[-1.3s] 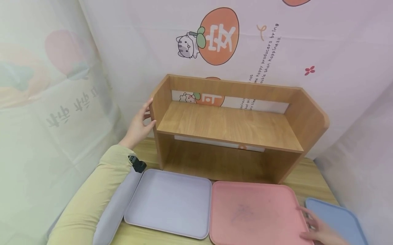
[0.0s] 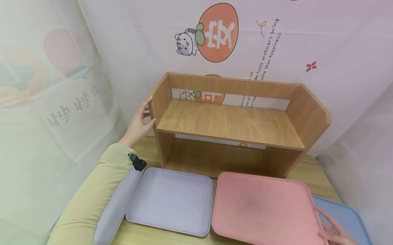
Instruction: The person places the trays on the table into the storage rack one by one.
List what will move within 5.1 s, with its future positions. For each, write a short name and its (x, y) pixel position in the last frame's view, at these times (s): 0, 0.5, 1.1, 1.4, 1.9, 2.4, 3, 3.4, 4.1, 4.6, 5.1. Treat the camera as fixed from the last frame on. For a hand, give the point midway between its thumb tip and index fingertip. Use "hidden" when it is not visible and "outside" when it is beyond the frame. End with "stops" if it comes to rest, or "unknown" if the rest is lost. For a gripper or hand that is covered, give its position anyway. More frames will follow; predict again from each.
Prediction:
pink tray: (266, 210) (250, 199) (223, 178) (221, 162) (224, 147) (222, 137) (210, 133) (210, 132) (209, 133) (206, 136) (195, 136)
right hand: (322, 221) (308, 206) (286, 181) (280, 172) (276, 163) (267, 155) (246, 155) (237, 157) (263, 139) (258, 152) (239, 158)

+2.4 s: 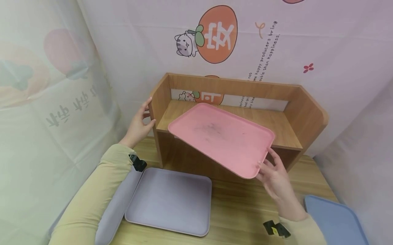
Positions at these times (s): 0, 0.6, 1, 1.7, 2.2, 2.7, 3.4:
pink tray: (222, 137) (210, 133) (210, 132) (209, 133) (206, 136) (195, 136) (192, 127)
right hand: (265, 154) (244, 154) (236, 157) (262, 139) (256, 152) (238, 157) (227, 148)

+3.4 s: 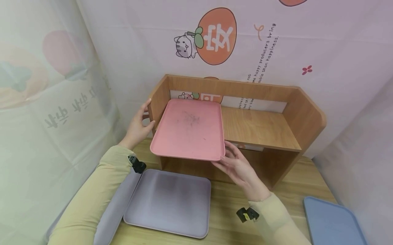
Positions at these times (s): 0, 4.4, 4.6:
blue tray: (333, 225) hidden (308, 219)

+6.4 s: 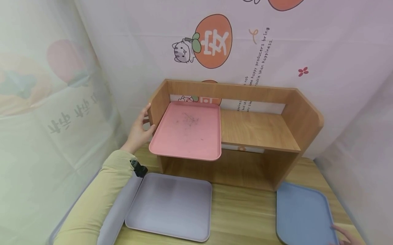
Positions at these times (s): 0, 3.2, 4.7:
blue tray: (305, 216) (340, 141) (260, 150)
right hand: (338, 235) (386, 166) (295, 165)

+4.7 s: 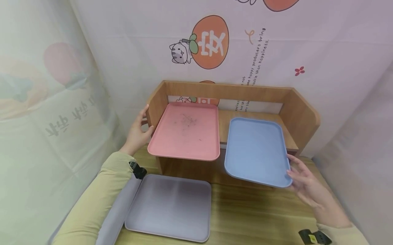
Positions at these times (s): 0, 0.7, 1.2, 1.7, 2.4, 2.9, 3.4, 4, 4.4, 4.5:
blue tray: (257, 150) (258, 143) (259, 137) (259, 136) (259, 135) (258, 131) (257, 129) stops
right hand: (292, 164) (290, 155) (290, 148) (294, 155) (293, 154) (290, 148) (290, 145) (294, 146) (297, 150) (297, 153)

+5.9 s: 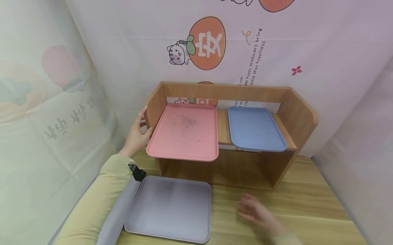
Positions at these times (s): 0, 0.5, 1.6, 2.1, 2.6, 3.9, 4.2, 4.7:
lavender tray: (171, 208) (171, 208) (171, 208) (171, 208) (176, 208) (195, 212) (198, 212) (198, 212)
right hand: (247, 198) (231, 203) (213, 207) (213, 207) (215, 207) (235, 209) stops

